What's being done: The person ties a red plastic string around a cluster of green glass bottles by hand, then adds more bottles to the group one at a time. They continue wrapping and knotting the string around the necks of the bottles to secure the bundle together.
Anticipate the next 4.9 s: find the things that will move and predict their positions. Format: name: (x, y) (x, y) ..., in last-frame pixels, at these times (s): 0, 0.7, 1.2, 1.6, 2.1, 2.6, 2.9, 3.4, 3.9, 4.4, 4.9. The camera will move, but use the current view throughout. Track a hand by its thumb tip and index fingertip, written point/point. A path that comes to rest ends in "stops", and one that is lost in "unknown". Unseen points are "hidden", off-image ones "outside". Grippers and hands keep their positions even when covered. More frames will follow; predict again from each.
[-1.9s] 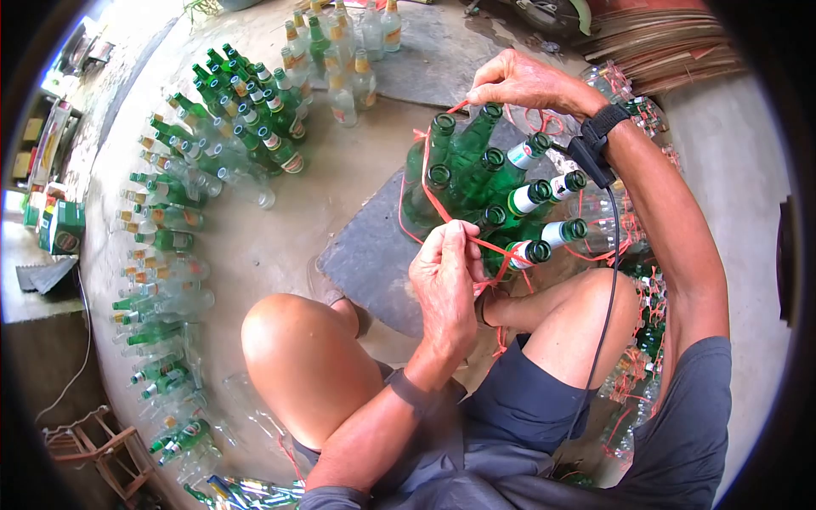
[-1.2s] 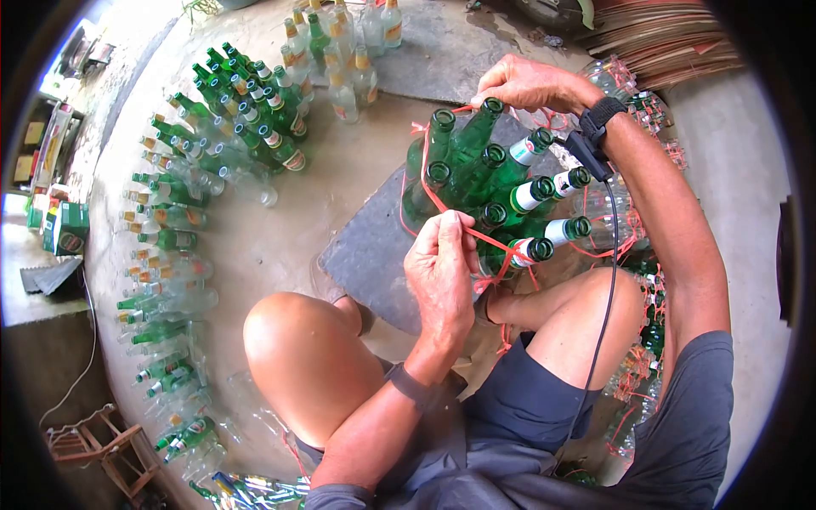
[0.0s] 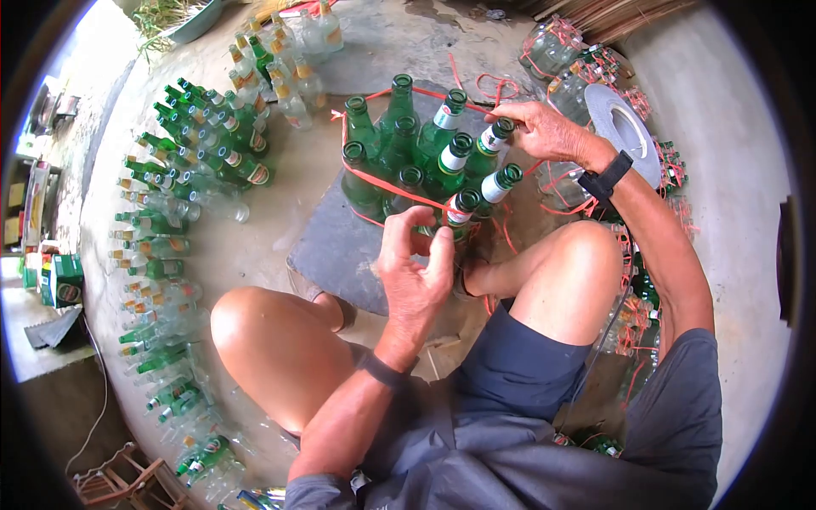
red plastic string: (405, 194) (409, 192) (404, 189) (403, 188) (403, 188) (407, 187) (408, 186) (407, 184) (404, 182) (406, 185) (395, 180)
left hand: (443, 232)/(431, 214) (464, 219)/(449, 195) (462, 219)/(446, 195) (461, 219)/(444, 196) (461, 220)/(445, 196) (460, 217)/(444, 194) (459, 216)/(443, 193) stops
right hand: (505, 134)/(492, 123) (502, 151)/(505, 143) (517, 202)/(504, 151) (505, 201)/(522, 167) (505, 198)/(525, 179) (503, 196)/(525, 183) (501, 194)/(526, 195) (503, 196)/(520, 202) (503, 222)/(506, 218) (469, 245)/(468, 235) (437, 207)/(450, 199)

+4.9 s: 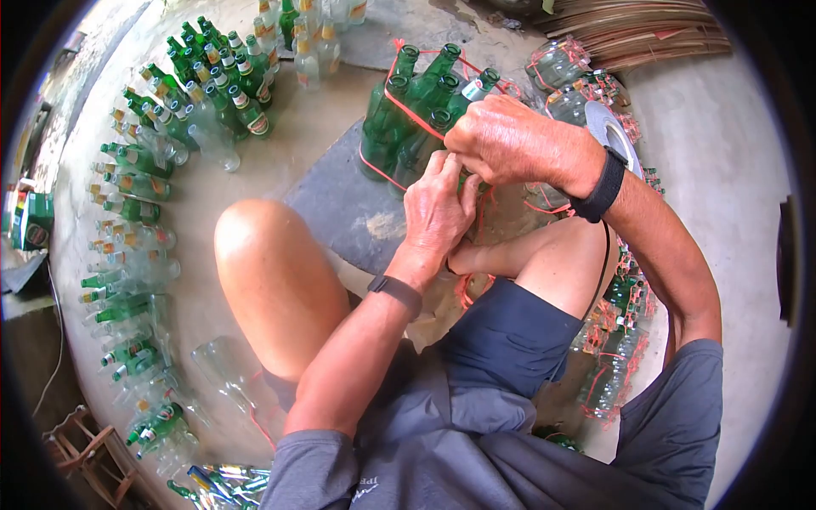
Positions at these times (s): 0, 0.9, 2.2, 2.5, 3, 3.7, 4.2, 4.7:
red plastic string: (428, 129) (448, 140) (440, 138) (443, 139) (448, 142) (460, 150) (475, 160) (467, 156)
right hand: (468, 156)/(480, 152) (475, 137)/(484, 130) (507, 176)/(505, 164) (500, 194)/(503, 179) (477, 217)/(481, 221) (476, 251)/(481, 253) (511, 249)/(497, 258) (529, 163)/(519, 151)

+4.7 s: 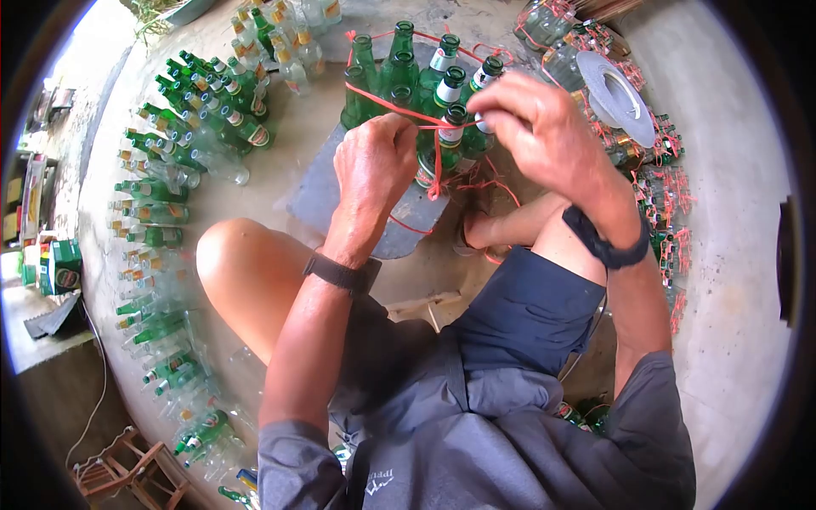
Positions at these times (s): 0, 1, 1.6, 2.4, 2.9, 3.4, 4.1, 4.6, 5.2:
red plastic string: (433, 124) (398, 107) (411, 110) (431, 114) (439, 113) (442, 117) (440, 117) (430, 116) (427, 118)
left hand: (410, 129)/(407, 132) (413, 119)/(399, 140) (410, 115)/(397, 142) (429, 119)/(425, 142) (434, 117)/(433, 131) (433, 117)/(432, 136) (412, 131)/(408, 148) (388, 146)/(392, 159) (398, 156)/(401, 166)
right hand: (492, 116)/(480, 106) (446, 123)/(440, 115) (456, 100)/(445, 97) (460, 84)/(473, 74) (455, 71)/(476, 60) (451, 60)/(459, 56) (467, 65)/(452, 66) (452, 58)/(456, 51) (446, 111)/(442, 79)

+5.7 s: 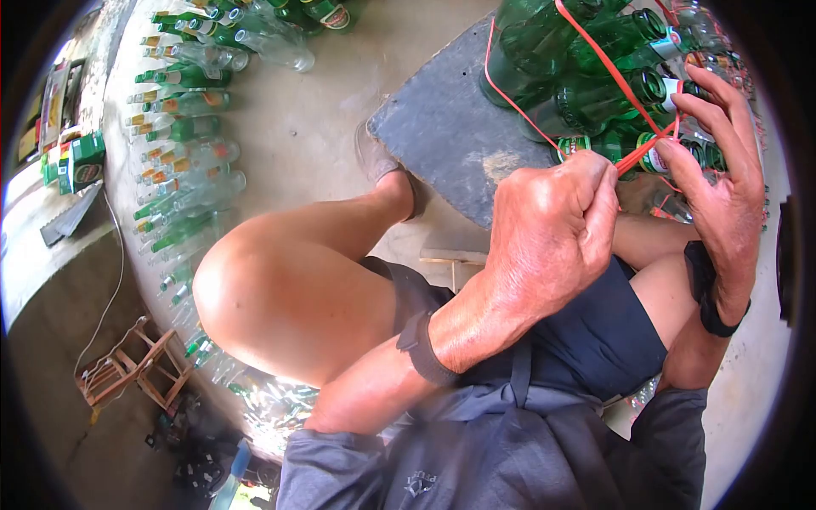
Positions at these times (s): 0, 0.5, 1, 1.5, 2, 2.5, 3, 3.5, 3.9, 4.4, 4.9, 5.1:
red plastic string: (658, 133) (650, 133) (661, 139) (667, 153) (656, 138) (652, 136) (648, 129) (648, 130) (648, 126) (669, 133) (675, 127) (655, 114)
left hand: (603, 172)/(599, 181) (594, 169)/(591, 181) (603, 157)/(595, 170) (612, 179)/(607, 193) (593, 183)/(575, 181) (647, 163)/(625, 153) (637, 135)/(626, 140) (640, 137)/(625, 139) (632, 129)/(619, 131) (649, 126)/(645, 125) (678, 79)/(669, 73) (660, 68)/(647, 61)
right hand: (684, 145)/(684, 97) (672, 146)/(680, 95) (714, 200)/(717, 178) (641, 200)/(611, 183) (608, 167)/(584, 172) (599, 175)/(589, 180) (674, 228)/(695, 219) (692, 169)/(721, 128) (683, 167)/(720, 115) (698, 170)/(722, 132) (697, 172)/(721, 133) (694, 174)/(718, 126)

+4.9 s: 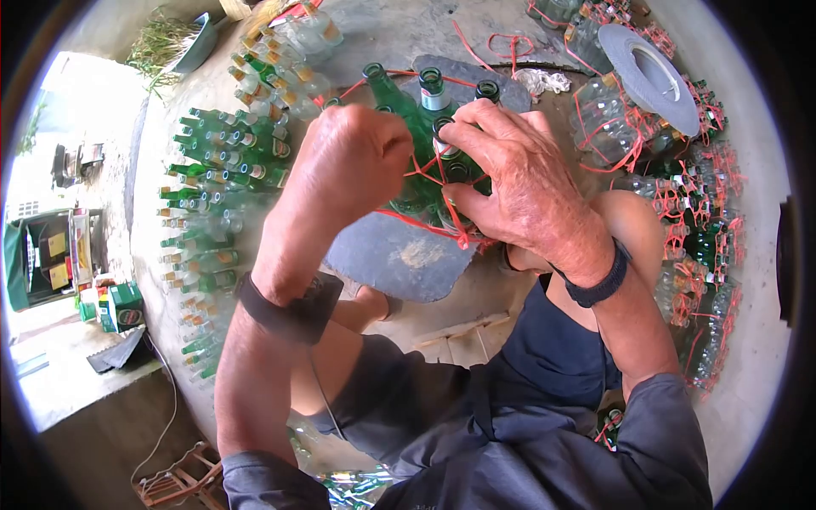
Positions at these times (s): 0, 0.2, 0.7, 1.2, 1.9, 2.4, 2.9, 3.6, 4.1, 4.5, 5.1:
red plastic string: (425, 172) (424, 170) (421, 174) (418, 175) (417, 177) (412, 180) (400, 177) (387, 168) (385, 165) stops
left hand: (399, 143)/(398, 142) (401, 140)/(399, 140) (375, 140)/(370, 139) (359, 165)/(363, 162) (370, 184)/(370, 178) (373, 188)/(372, 185) (375, 180)/(380, 178) (382, 165)/(392, 172) (380, 159)/(392, 179) stops
right hand: (464, 183)/(454, 139) (465, 185)/(451, 136) (459, 184)/(447, 143) (461, 181)/(450, 146) (463, 180)/(452, 140) (461, 180)/(451, 136) (451, 171)/(437, 127) (403, 146)/(380, 163) (402, 148)/(390, 155) (403, 138)/(389, 135) (380, 141)/(397, 120)

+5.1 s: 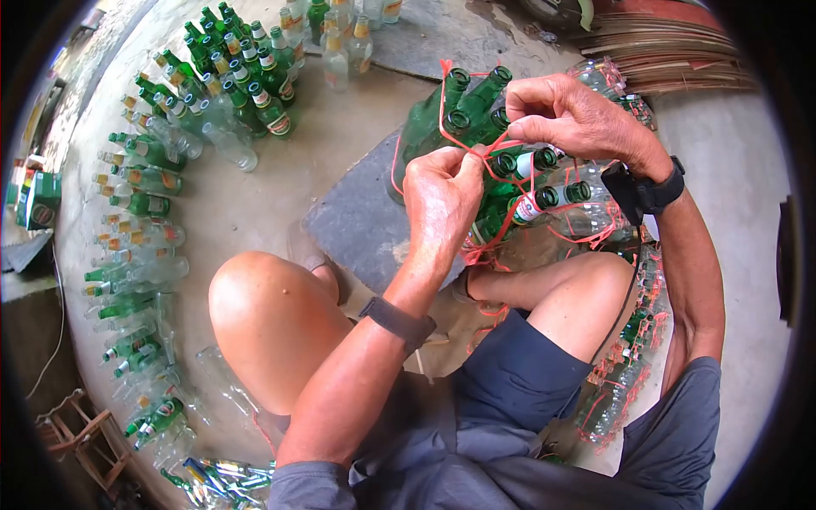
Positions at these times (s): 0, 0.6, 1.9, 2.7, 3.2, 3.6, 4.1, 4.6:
red plastic string: (486, 154) (486, 154) (472, 157) (475, 157) (474, 156) (470, 157) (474, 153) (478, 157)
left hand: (476, 150)/(474, 172) (474, 156)/(479, 171) (450, 177)/(456, 183) (453, 174)/(459, 184) (467, 162)/(471, 169) (458, 161)/(463, 174) (451, 161)/(448, 170) (455, 167)/(446, 172)
right hand: (512, 140)/(532, 134) (509, 106)/(523, 98) (490, 175)/(501, 153) (421, 268)/(424, 265) (449, 270)/(457, 266) (487, 174)/(498, 156) (496, 171)/(508, 150) (494, 181)/(504, 154)

